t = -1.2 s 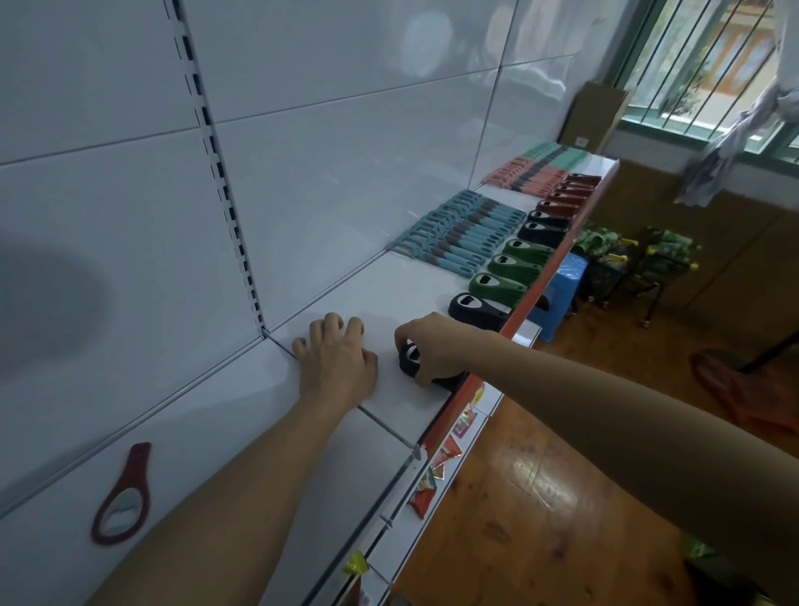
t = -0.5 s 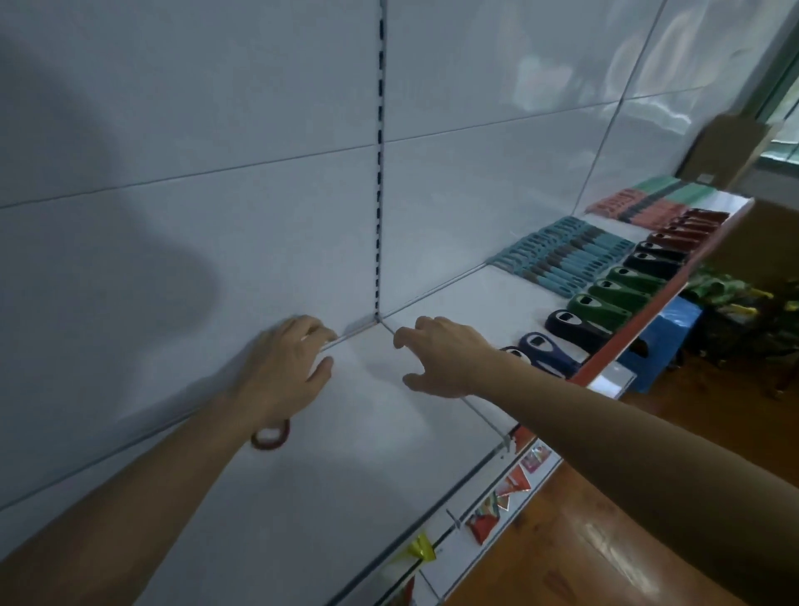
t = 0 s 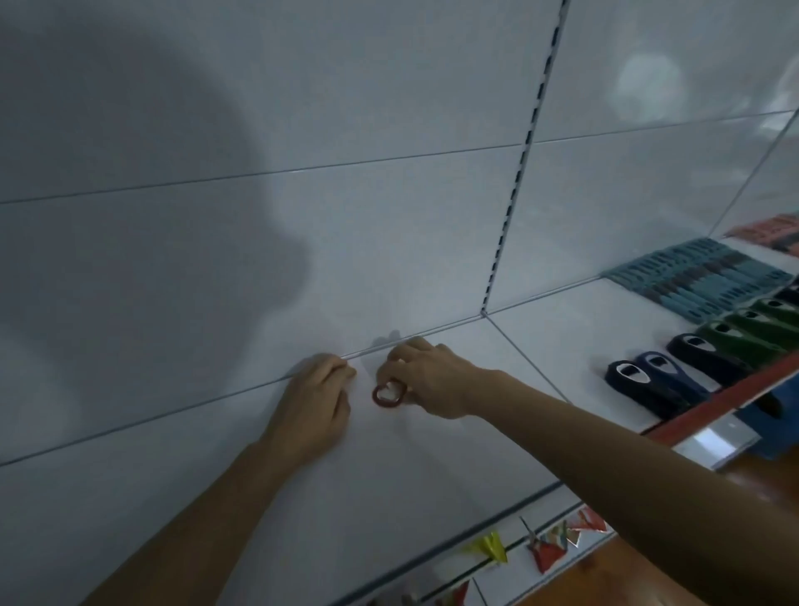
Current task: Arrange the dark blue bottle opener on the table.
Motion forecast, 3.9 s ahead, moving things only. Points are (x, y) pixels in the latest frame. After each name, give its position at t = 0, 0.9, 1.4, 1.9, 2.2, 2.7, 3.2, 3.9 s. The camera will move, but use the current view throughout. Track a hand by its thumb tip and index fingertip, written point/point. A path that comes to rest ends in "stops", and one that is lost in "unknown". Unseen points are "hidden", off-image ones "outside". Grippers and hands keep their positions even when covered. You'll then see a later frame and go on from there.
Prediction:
red bottle opener: (390, 391) (683, 332) outside outside outside outside outside outside
left hand: (341, 392)/(349, 379) (609, 321)/(627, 310) outside outside outside outside outside outside
right hand: (402, 396)/(384, 380) (708, 324)/(719, 358) outside outside outside outside outside outside

